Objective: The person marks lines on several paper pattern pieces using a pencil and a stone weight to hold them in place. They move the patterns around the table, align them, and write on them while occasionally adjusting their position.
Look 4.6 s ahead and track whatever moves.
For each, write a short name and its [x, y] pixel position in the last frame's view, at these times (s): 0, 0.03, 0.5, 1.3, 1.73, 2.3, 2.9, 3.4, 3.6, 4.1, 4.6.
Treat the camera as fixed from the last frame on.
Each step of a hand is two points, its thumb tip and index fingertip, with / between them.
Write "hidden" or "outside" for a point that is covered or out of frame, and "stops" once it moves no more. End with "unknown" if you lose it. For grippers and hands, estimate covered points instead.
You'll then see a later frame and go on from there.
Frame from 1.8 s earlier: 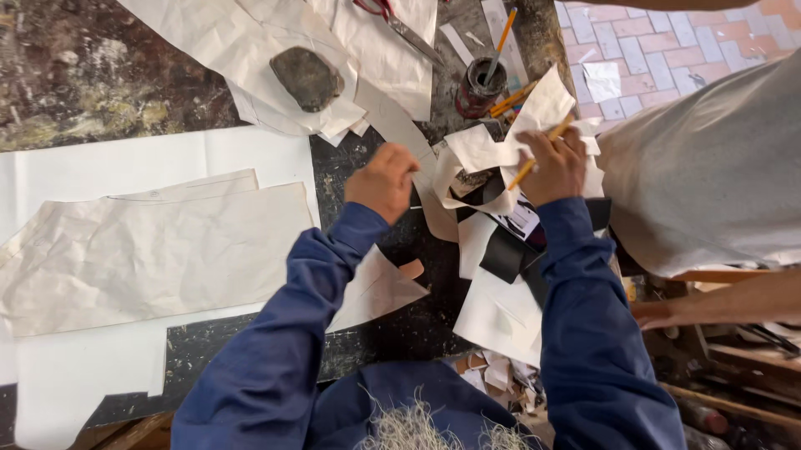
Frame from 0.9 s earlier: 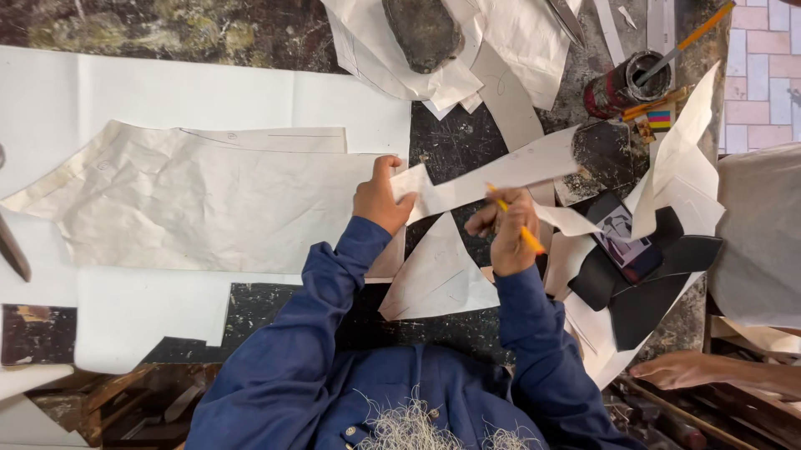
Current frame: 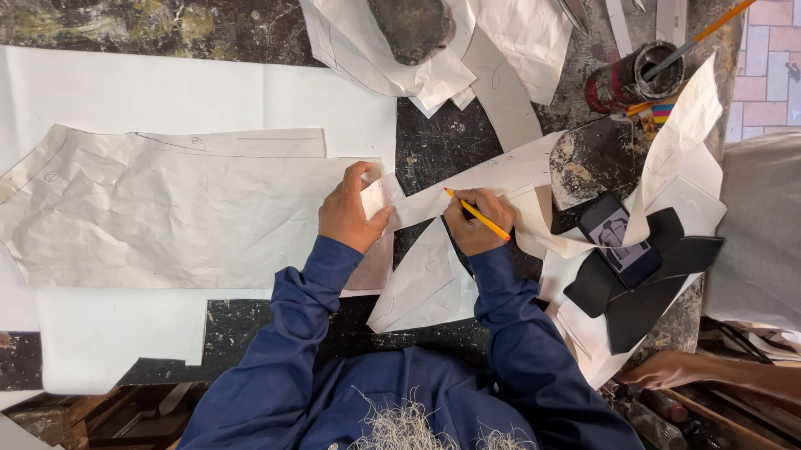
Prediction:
yellow pencil: [478, 215] [479, 215] [476, 219] [445, 213] [457, 212] [450, 215] [437, 214] [440, 214] [445, 228] [522, 251] [529, 266]
L-shaped paper pattern strip: [476, 183] [477, 182] [478, 182] [485, 190] [489, 191] [498, 203] [495, 205] [495, 206] [499, 204] [496, 205] [491, 205]
left hand: [390, 208]/[367, 165] [390, 209]/[367, 165] [395, 208]/[367, 165] [408, 212]/[374, 165] [414, 212]/[378, 162] [403, 200]/[372, 166] [403, 206]/[376, 169] [402, 205]/[377, 169] [409, 213]/[385, 173] [413, 217]/[395, 194] [411, 214]/[391, 195]
right hand: [456, 197]/[460, 194] [456, 197]/[461, 193] [447, 200]/[449, 193] [422, 196]/[425, 191] [430, 197]/[431, 190] [426, 200]/[427, 193] [414, 202]/[415, 195] [413, 201]/[415, 194] [420, 213]/[421, 205] [499, 231]/[502, 223] [510, 243]/[515, 236]

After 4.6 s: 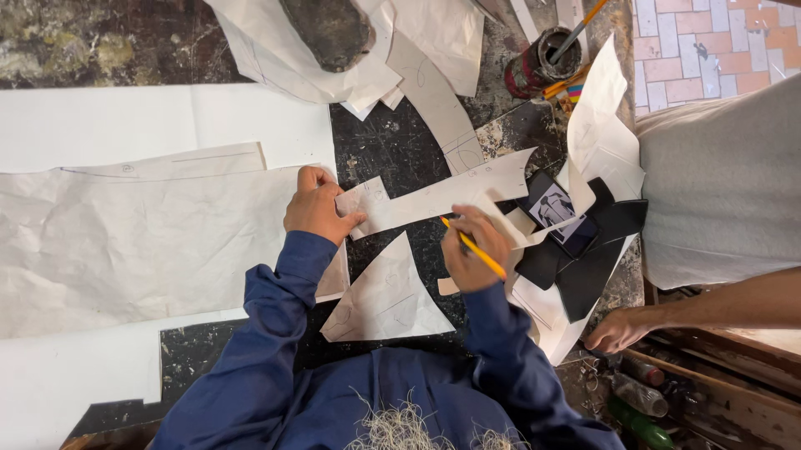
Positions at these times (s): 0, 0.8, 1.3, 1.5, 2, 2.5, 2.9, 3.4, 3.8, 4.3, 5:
yellow pencil: [474, 249] [554, 256] [448, 266] [456, 252] [489, 238] [483, 229] [480, 231] [498, 249] [505, 233] [538, 232] [583, 337]
L-shaped paper pattern strip: [436, 198] [409, 156] [409, 156] [409, 156] [409, 156] [409, 156] [409, 156] [409, 156] [409, 156] [391, 169] [441, 132]
long paper pattern strip with tick marks: [578, 200] [510, 178] [370, 237] [356, 241] [355, 243] [352, 245] [349, 245] [348, 244] [361, 235] [406, 196] [483, 170]
left hand: [361, 216]/[340, 201] [408, 236]/[386, 223] [236, 290]/[219, 276] [206, 288]/[157, 275] [336, 278]/[330, 255] [333, 273]/[329, 253] [332, 273]/[329, 255] [319, 269]/[311, 242] [294, 263]/[262, 236] [329, 204]/[317, 182] [415, 170]/[406, 140]
right hand: [454, 229]/[457, 222] [516, 230]/[530, 221] [432, 253]/[431, 235] [437, 231]/[423, 219] [462, 216]/[463, 213] [461, 211]/[464, 208] [458, 212]/[461, 210] [488, 229]/[485, 214] [475, 230]/[505, 219] [516, 211]/[536, 218] [545, 305]/[554, 302]

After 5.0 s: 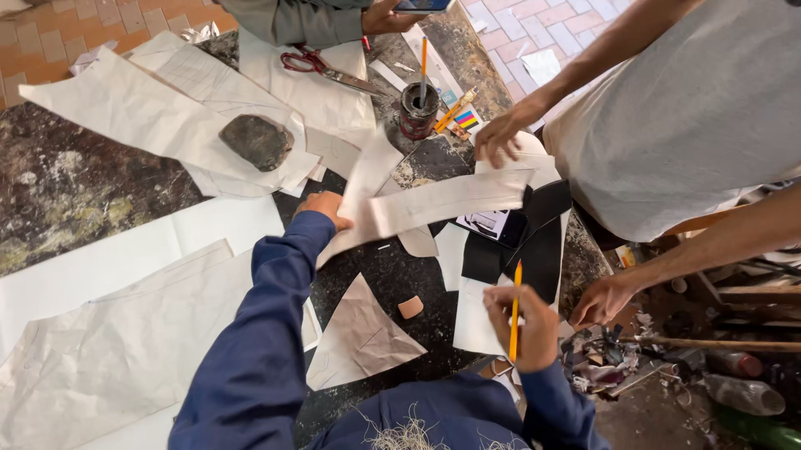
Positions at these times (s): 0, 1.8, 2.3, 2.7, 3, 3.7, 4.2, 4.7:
yellow pencil: [516, 310] [415, 266] [377, 255] stops
large wrinkled paper pattern piece: [125, 350] [125, 350] [125, 350] [129, 351] [137, 346] [188, 333] [178, 339] [166, 342]
right hand: [488, 296]/[493, 291] [410, 265]/[406, 258] [333, 325]/[329, 310] [269, 346]/[263, 335] [325, 319]/[331, 309] [357, 311]/[376, 303] [348, 313]/[366, 302] [328, 319]/[350, 307]

